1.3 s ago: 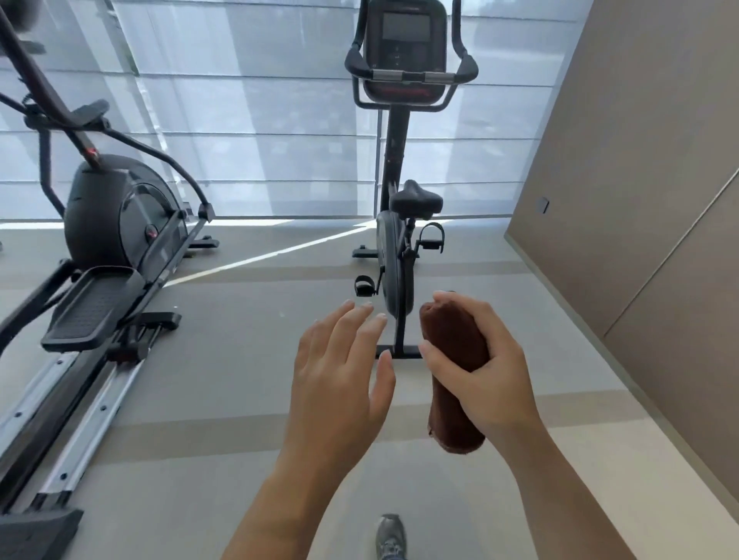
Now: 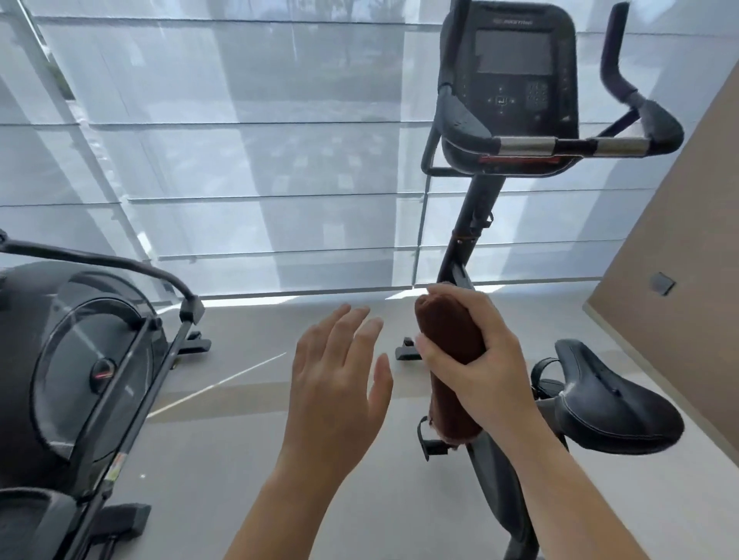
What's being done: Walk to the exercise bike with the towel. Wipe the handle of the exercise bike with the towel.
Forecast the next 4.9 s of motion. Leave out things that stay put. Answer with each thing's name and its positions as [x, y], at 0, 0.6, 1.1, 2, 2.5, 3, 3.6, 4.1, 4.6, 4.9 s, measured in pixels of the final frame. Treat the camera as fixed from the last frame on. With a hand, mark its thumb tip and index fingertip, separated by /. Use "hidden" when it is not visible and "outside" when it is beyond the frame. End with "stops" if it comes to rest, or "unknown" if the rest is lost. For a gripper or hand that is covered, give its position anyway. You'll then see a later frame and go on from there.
rolled brown towel: [454, 358] [406, 159] [362, 115] [414, 69] [422, 46] [442, 16] [436, 52] [435, 67] [451, 35] [438, 73]
left hand: [380, 350]/[373, 321] [374, 159]/[374, 150] [342, 114]/[347, 109] [423, 66]/[433, 58] [436, 53]/[447, 45] [446, 42]/[455, 33] [436, 49]/[452, 58] stops
right hand: [414, 338]/[425, 292] [388, 156]/[397, 128] [355, 109]/[362, 90] [419, 62]/[422, 43] [428, 37]/[431, 14] [447, 10]/outside [441, 56]/[444, 31] [441, 75]/[445, 49] [455, 47]/[459, 26] [441, 84]/[446, 64]

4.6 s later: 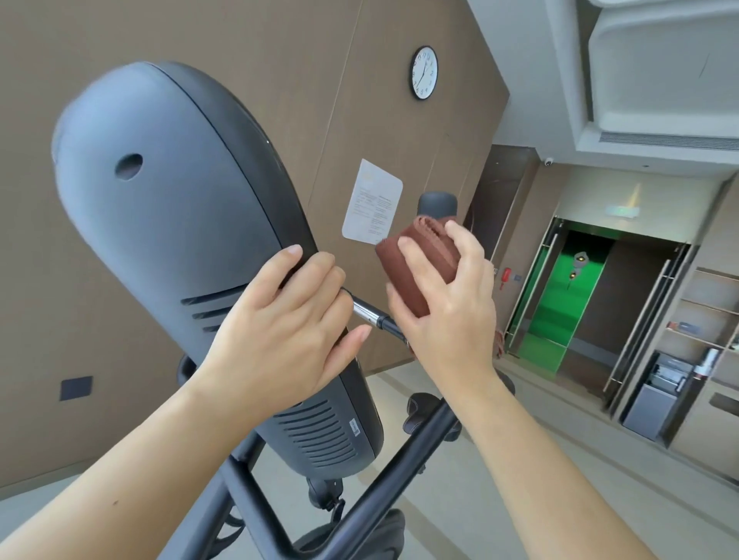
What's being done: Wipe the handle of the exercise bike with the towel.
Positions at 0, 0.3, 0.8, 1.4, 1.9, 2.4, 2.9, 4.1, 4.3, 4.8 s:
rolled brown towel: [425, 266] [433, 348] [428, 327] [428, 255] [466, 308] [452, 358] [460, 293] [468, 271] [463, 276] [466, 296]
left hand: [361, 307]/[316, 293] [360, 312]/[316, 294] [360, 310]/[318, 290] [361, 311]/[321, 291] [356, 306]/[319, 290] [359, 304]/[318, 290] [419, 309]/[398, 267] [436, 316]/[453, 282] [433, 319]/[447, 282] [422, 319]/[441, 284]
right hand: [393, 280]/[408, 239] [413, 364]/[415, 324] [405, 345]/[409, 302] [405, 270]/[412, 228] [437, 306]/[460, 262] [433, 367]/[445, 333] [434, 300]/[455, 245] [455, 256]/[482, 218] [446, 267]/[477, 227] [460, 302]/[475, 258]

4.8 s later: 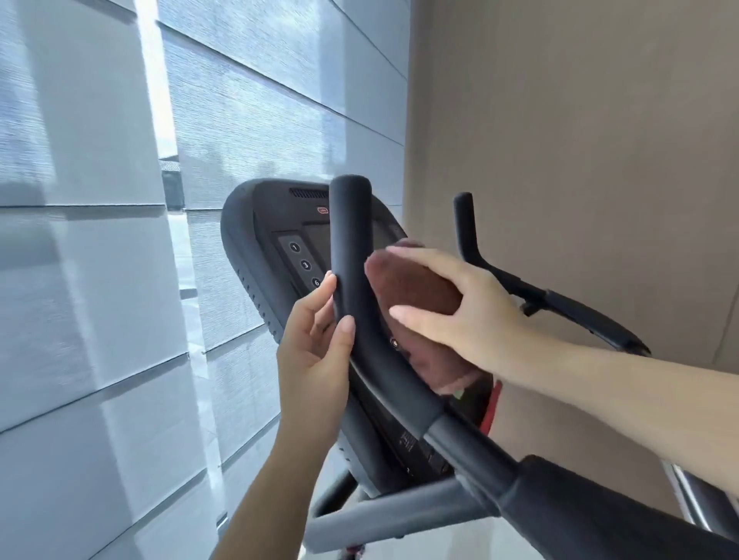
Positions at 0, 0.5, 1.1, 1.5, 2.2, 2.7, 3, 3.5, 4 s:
rolled brown towel: [421, 306] [396, 287] [440, 342] [397, 257] [400, 279] [390, 238] [420, 327] [437, 371] [628, 433]
left hand: [349, 322]/[342, 279] [342, 318]/[348, 275] [344, 317]/[346, 276] [353, 316]/[351, 282] [343, 317]/[349, 286] [345, 315]/[346, 285] [351, 315]/[357, 284] [410, 389]/[380, 363] [393, 405]/[394, 374]
right hand: [386, 309]/[375, 244] [363, 275]/[370, 211] [403, 345]/[391, 286] [383, 241]/[385, 203] [383, 268]/[385, 231] [380, 221]/[380, 191] [401, 308]/[408, 284] [413, 336]/[410, 319] [603, 450]/[559, 425]

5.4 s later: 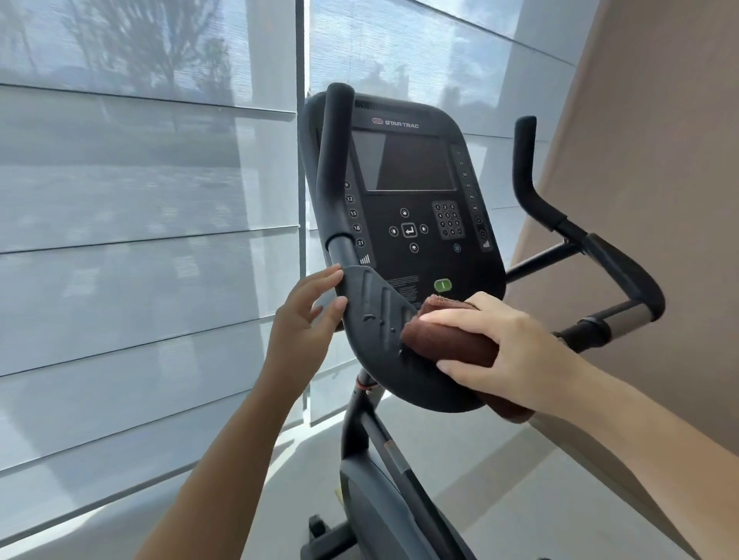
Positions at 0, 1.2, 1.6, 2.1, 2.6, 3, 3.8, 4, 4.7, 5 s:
rolled brown towel: [460, 346] [393, 317] [357, 279] [432, 315] [479, 374] [397, 310] [340, 278] [335, 307] [349, 321] [343, 291]
left hand: [342, 300]/[344, 265] [328, 281]/[340, 269] [334, 267]/[359, 260] [338, 268]/[358, 259] [337, 269]/[360, 262] [336, 273]/[357, 259] [341, 249]/[359, 249] [337, 250]/[358, 248] [339, 251]/[356, 248] [344, 253]/[356, 249]
right hand: [435, 365]/[411, 321] [364, 333]/[354, 289] [330, 281]/[333, 242] [407, 312]/[405, 265] [452, 378]/[437, 333] [370, 305]/[375, 267] [324, 273]/[344, 247] [325, 311]/[341, 285] [336, 307]/[369, 302] [332, 269]/[359, 268]

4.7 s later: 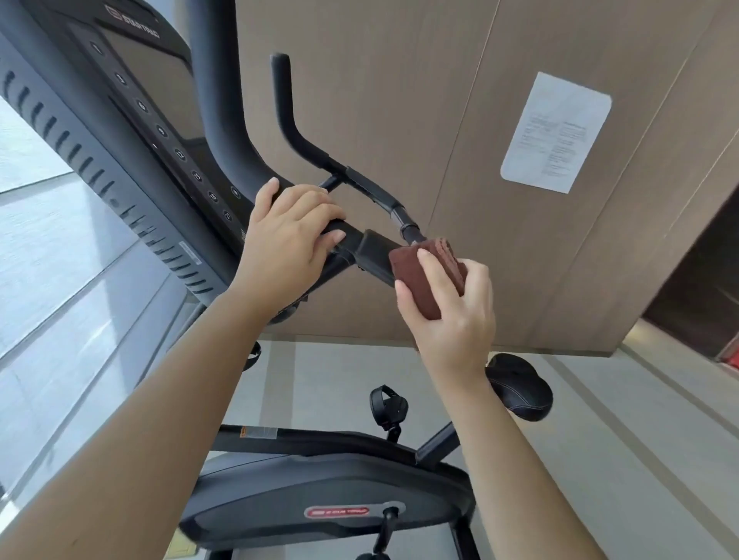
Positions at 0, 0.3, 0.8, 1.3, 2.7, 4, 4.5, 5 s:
rolled brown towel: [426, 277] [423, 253] [472, 298] [451, 266] [450, 261] [442, 261] [455, 260] [454, 263]
left hand: [335, 224]/[334, 216] [333, 226]/[333, 217] [352, 229]/[341, 219] [422, 281]/[394, 253] [428, 275]/[416, 265] [464, 286]/[450, 288] [461, 286]/[447, 289] [461, 284]/[460, 278]
right hand: [407, 273]/[422, 255] [397, 239]/[415, 228] [460, 279]/[473, 260] [438, 256]/[440, 225] [439, 267]/[426, 238] [445, 254]/[425, 238] [462, 266]/[440, 239] [457, 256]/[440, 237]

